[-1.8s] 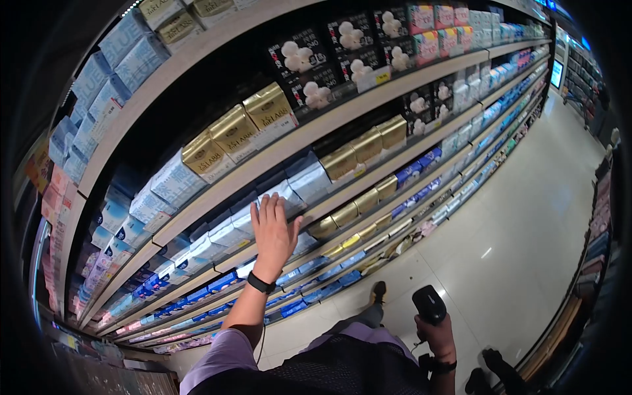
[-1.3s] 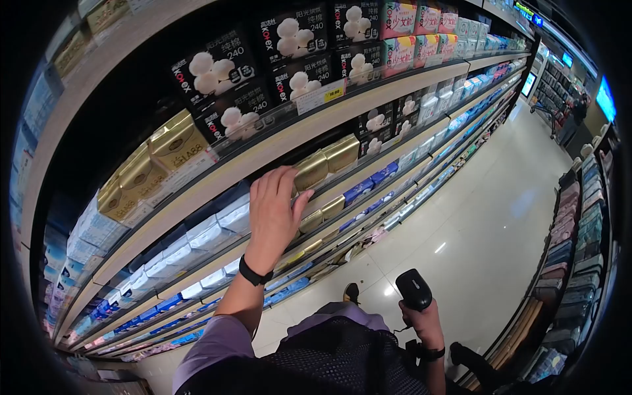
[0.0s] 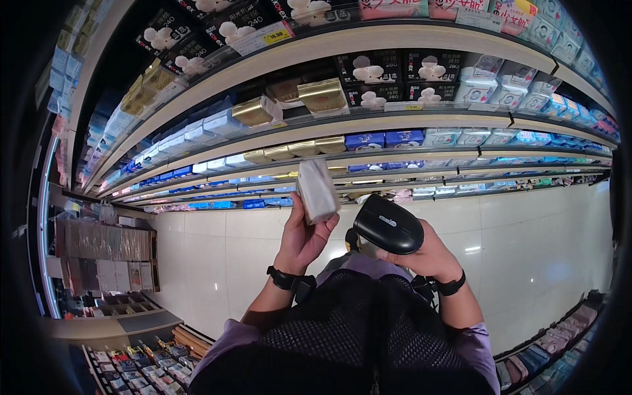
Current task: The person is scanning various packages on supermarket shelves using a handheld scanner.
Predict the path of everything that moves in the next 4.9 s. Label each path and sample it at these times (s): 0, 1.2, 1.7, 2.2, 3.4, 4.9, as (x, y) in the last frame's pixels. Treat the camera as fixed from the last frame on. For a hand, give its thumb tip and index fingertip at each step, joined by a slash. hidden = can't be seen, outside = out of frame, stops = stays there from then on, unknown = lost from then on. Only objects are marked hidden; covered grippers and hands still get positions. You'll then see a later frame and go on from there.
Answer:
black handheld barcode scanner: (388, 225) (397, 204) (423, 206) (419, 201) (421, 201) (419, 208)
gold pack with white base: (317, 190) (259, 116) (271, 107) (276, 111) (284, 102) (283, 100)
left hand: (289, 191)/(318, 183) (250, 132)/(224, 109) (262, 118)/(251, 93) (265, 123)/(262, 97) (292, 97)/(282, 76) (271, 82)/(271, 74)
right hand: (377, 256)/(376, 231) (384, 226)/(386, 219) (407, 223)/(410, 219) (405, 219)/(407, 217) (406, 218)/(409, 215) (405, 223)/(407, 222)

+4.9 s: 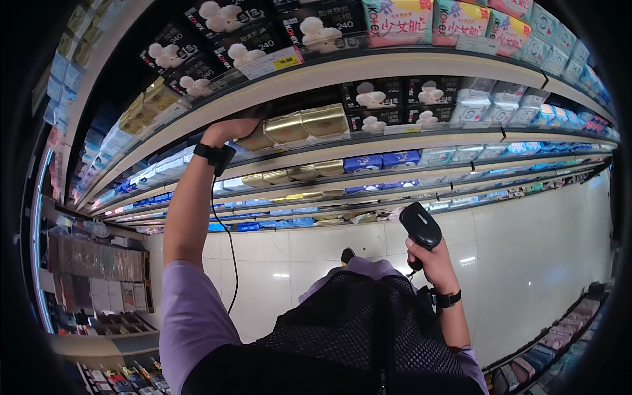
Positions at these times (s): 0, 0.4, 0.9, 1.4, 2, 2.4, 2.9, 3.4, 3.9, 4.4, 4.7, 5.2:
black handheld barcode scanner: (420, 225) (430, 225) (454, 279) (447, 329) (483, 299) (432, 263) (391, 240) (436, 255) (457, 267) (455, 268) stops
gold and navy pack: (330, 168) (330, 168) (330, 168) (332, 165) (331, 190) (357, 221) (357, 214) (326, 176) (324, 168) (329, 165) (328, 161) (327, 161)
left hand: (268, 106)/(268, 98) (265, 104)/(263, 94) (338, 197)/(339, 189) (335, 170)/(329, 151) (318, 197)/(319, 179) (335, 218)/(348, 211) (339, 214)/(355, 206) (326, 188)/(314, 169) (315, 175)/(317, 157) (326, 176)/(330, 158) (325, 167)/(326, 148) (326, 165)/(327, 144)
right hand: (407, 240)/(409, 239) (417, 238)/(417, 240) (446, 272)/(446, 277) (436, 325)/(434, 328) (471, 302)/(470, 308) (427, 277)/(434, 266) (380, 258)/(384, 260) (420, 266)/(422, 268) (443, 274)/(443, 276) (441, 275)/(442, 276) stops

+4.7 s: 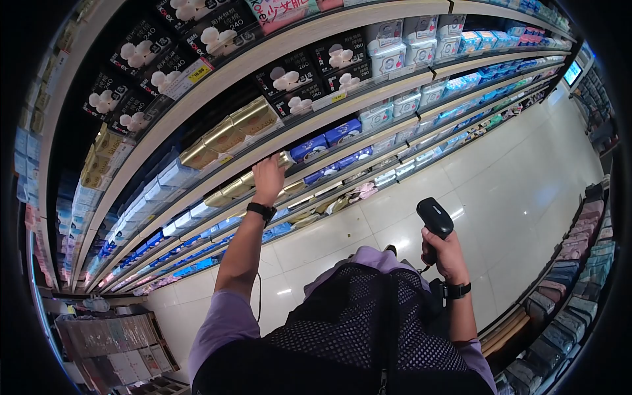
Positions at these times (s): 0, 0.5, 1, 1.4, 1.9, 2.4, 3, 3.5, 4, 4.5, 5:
black handheld barcode scanner: (434, 217) (435, 219) (429, 218) (446, 220) (464, 214) (513, 212) (538, 203) (550, 184) (559, 146) (553, 131) (558, 124)
left hand: (282, 167)/(277, 149) (282, 165)/(277, 145) (292, 168)/(289, 150) (345, 220)/(346, 210) (342, 232)/(342, 225) (414, 238)/(411, 230) (455, 202)/(453, 195) (474, 122)/(473, 116) (468, 89)/(466, 77) (478, 85)/(474, 69) (483, 85)/(481, 72)
right hand: (424, 229)/(426, 232) (423, 230)/(425, 232) (419, 229)/(421, 232) (434, 228)/(436, 235) (452, 223)/(454, 230) (506, 219)/(509, 224) (532, 208)/(532, 213) (544, 185)/(543, 189) (552, 145)/(553, 149) (548, 132)/(548, 136) (555, 127)/(556, 129)

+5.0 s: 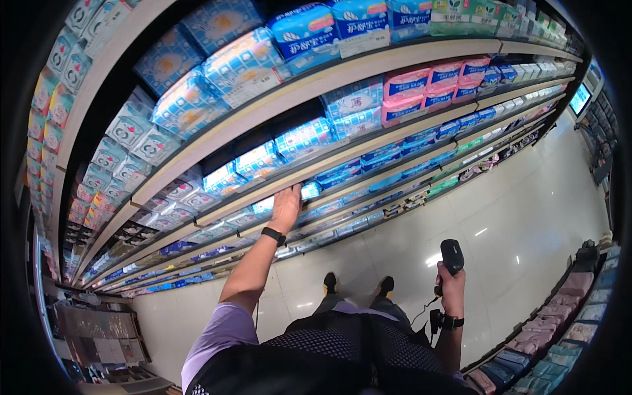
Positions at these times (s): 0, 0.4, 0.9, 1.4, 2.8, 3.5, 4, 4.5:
black handheld barcode scanner: (451, 256) (419, 242) (361, 255) (363, 260) (433, 260) (443, 261) (437, 255) (436, 259)
small light blue checkered pack: (304, 192) (318, 235) (327, 256) (327, 258) (304, 189) stops
left hand: (305, 198)/(300, 182) (303, 233)/(311, 221) (308, 240)/(326, 237) (313, 239)/(324, 238) (295, 199)/(290, 183) (288, 208)/(281, 198) (314, 142)/(304, 119) (306, 153)/(299, 128)
right hand: (439, 261)/(439, 265) (409, 258)/(411, 256) (361, 275)/(357, 254) (365, 278)/(362, 260) (424, 275)/(429, 274) (434, 274)/(439, 274) (425, 269)/(430, 268) (422, 270)/(427, 274)

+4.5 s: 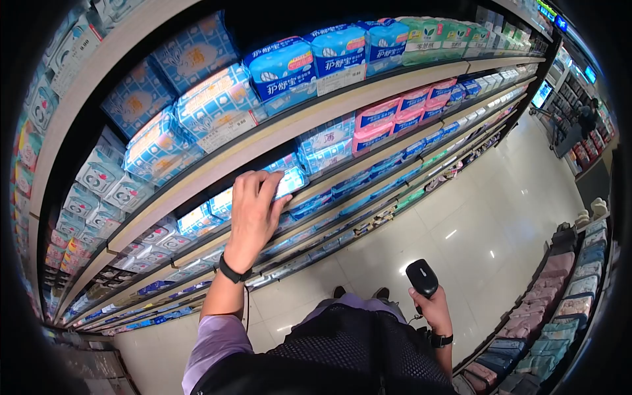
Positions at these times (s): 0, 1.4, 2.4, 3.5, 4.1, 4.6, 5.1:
black handheld barcode scanner: (422, 277) (451, 232) (455, 238) hidden hidden hidden hidden
large light blue checkered pack: (281, 178) (290, 190) (288, 175) hidden (277, 174) stops
left hand: (287, 197)/(279, 173) (300, 207)/(268, 178) (311, 191)/(301, 157) (547, 230)/(541, 223) (578, 263)/(574, 258) (590, 274)/(588, 272) (548, 181)/(542, 179)
right hand: (410, 289)/(415, 293) (447, 251)/(446, 245) (447, 253)/(450, 252) (473, 253)/(472, 256) (481, 255)/(479, 261) (481, 243)/(481, 248) (481, 233)/(482, 238)

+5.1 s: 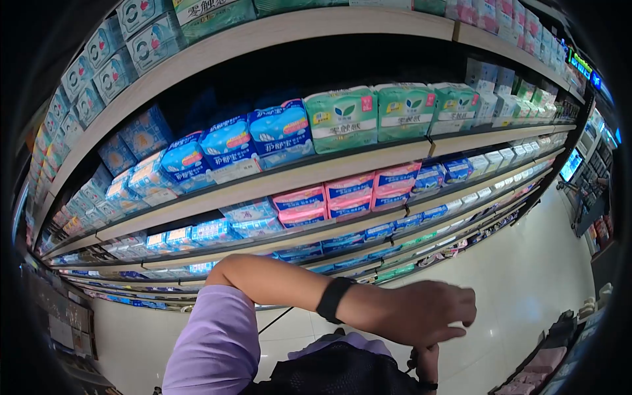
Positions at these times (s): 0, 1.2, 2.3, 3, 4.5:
black handheld barcode scanner: hidden (486, 291) (490, 285) (495, 279) (501, 283)
green sanitary pad pack: (404, 111) (416, 111) (421, 265) (436, 162) (412, 115)
left hand: (461, 332)/(457, 325) (440, 126)/(417, 74) (417, 277)/(436, 268) (441, 195)/(440, 135) (432, 116)/(405, 87)
right hand: (416, 339)/(416, 344) (480, 301)/(482, 303) (486, 304)/(483, 287) (487, 303)/(483, 288) (494, 295)/(493, 291)

